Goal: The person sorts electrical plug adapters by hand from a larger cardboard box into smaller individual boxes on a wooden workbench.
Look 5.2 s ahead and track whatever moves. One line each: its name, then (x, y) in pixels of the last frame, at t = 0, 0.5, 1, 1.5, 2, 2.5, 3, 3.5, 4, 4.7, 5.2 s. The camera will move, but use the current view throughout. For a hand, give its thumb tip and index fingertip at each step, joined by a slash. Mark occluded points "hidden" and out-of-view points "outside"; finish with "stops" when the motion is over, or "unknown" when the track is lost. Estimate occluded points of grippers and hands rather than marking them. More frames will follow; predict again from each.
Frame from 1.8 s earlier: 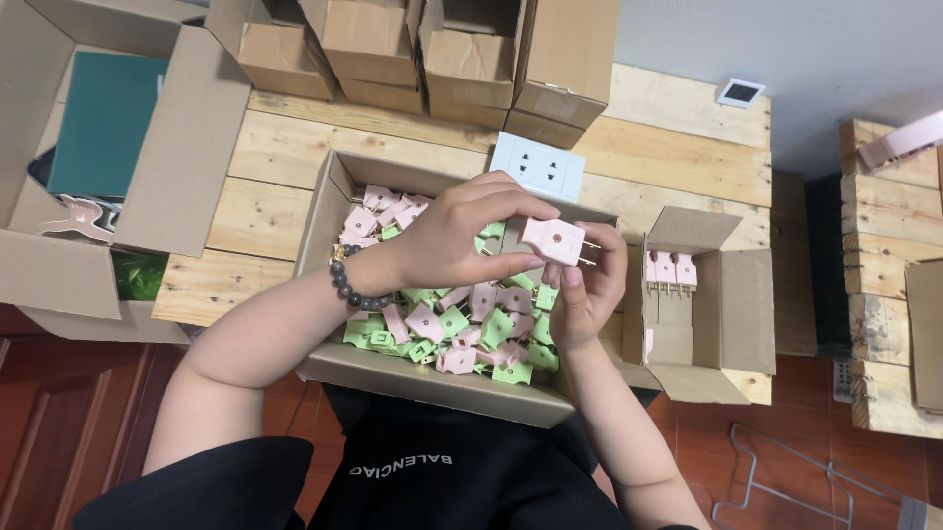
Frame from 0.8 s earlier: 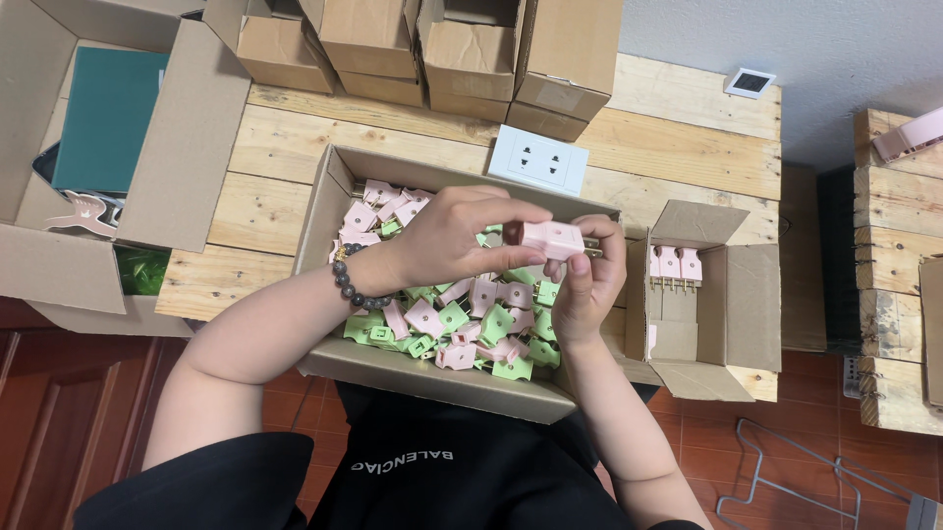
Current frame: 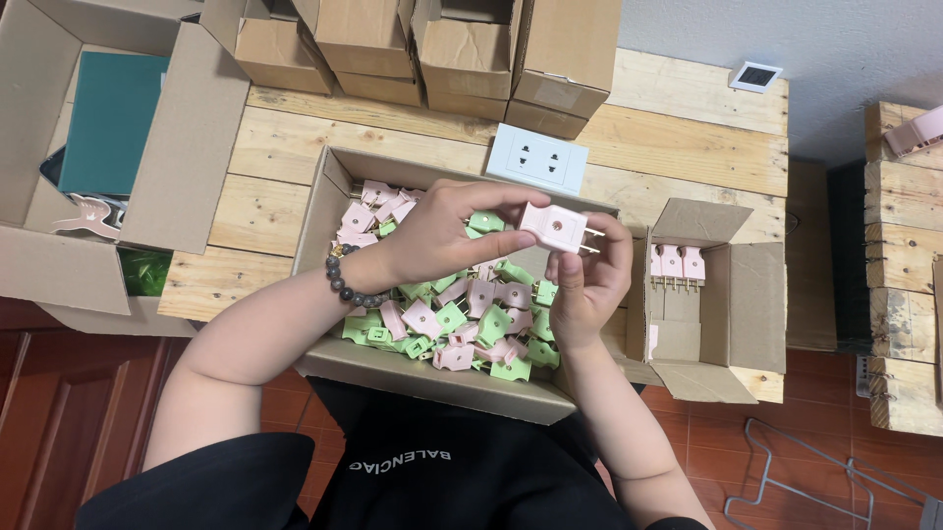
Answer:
pink plug adapter: (554, 227) (544, 239) (540, 238) (544, 244) (542, 252) (547, 235) (545, 232) (538, 231) (543, 239) (555, 241) (552, 232)
left hand: (529, 240)/(547, 199) (539, 264)/(554, 214) (532, 254)/(557, 208) (531, 255)/(549, 218) (535, 264)/(537, 247) (538, 254)/(557, 195) (530, 253)/(548, 229) (523, 242)/(535, 222) (523, 243)/(554, 213) (531, 253)/(550, 227) (534, 241)/(551, 214)
right hand: (568, 254)/(587, 218) (560, 263)/(570, 230) (550, 261)/(577, 238) (565, 277)/(592, 236) (574, 268)/(568, 255) (576, 260)/(569, 234) (569, 253)/(572, 224) (555, 255)/(562, 228) (551, 260)/(576, 231) (566, 254)/(588, 216) (557, 256)/(589, 226)

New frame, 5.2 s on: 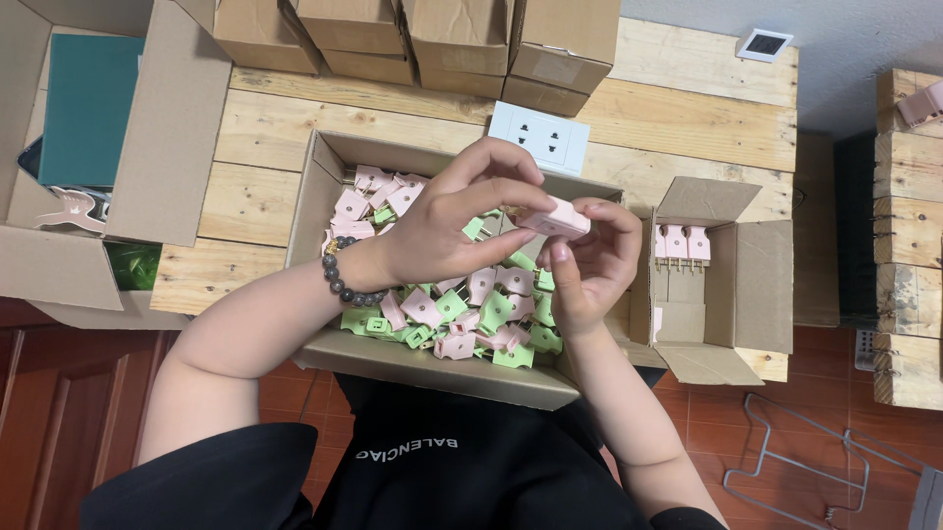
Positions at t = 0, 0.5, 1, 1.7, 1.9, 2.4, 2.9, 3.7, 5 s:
pink plug adapter: (556, 219) (542, 228) (560, 228) (570, 226) (579, 131) hidden hidden (543, 88) (546, 86)
left hand: (537, 230)/(554, 201) (535, 239)/(561, 210) (544, 244)/(565, 201) (548, 239)/(568, 205) (556, 152)/(579, 97) (557, 132)/(550, 119) (573, 133)/(579, 120) (542, 103)/(556, 94) (559, 108)/(552, 75)
right hand: (560, 244)/(594, 212) (563, 222)/(546, 182) (589, 232)/(541, 198) (613, 217)/(533, 220) (630, 175)/(614, 155) (572, 167)/(564, 118) (571, 170)/(582, 138) (569, 169)/(572, 134) (579, 163)/(571, 120)

